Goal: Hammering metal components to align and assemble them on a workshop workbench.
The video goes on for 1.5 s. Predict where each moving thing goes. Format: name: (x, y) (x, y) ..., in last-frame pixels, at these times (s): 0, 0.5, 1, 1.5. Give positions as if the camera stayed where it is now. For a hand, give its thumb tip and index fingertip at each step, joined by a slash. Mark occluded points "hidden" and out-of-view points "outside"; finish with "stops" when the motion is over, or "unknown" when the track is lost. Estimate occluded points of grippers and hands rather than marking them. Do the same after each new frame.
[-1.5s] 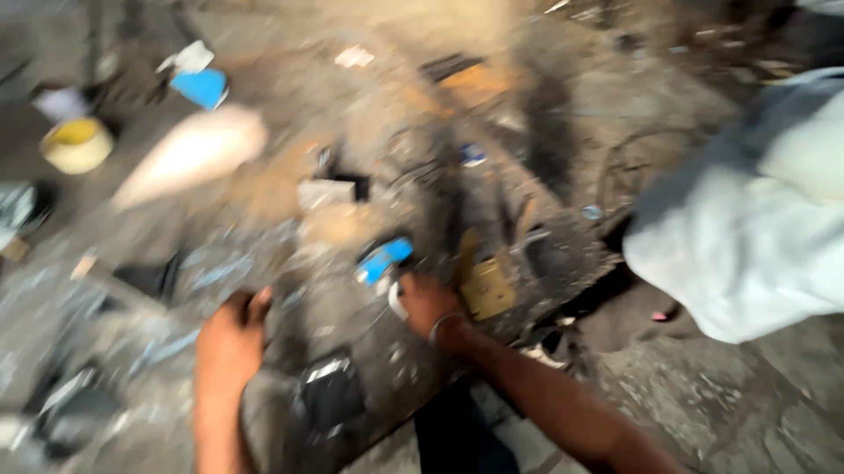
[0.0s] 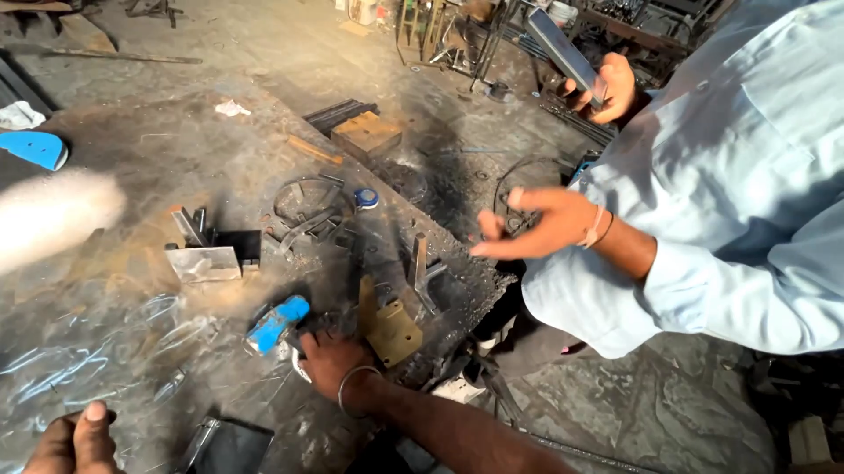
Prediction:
left hand: (98, 408)/(109, 428) (103, 401)/(111, 416) (80, 403)/(90, 420) (83, 399)/(89, 423)

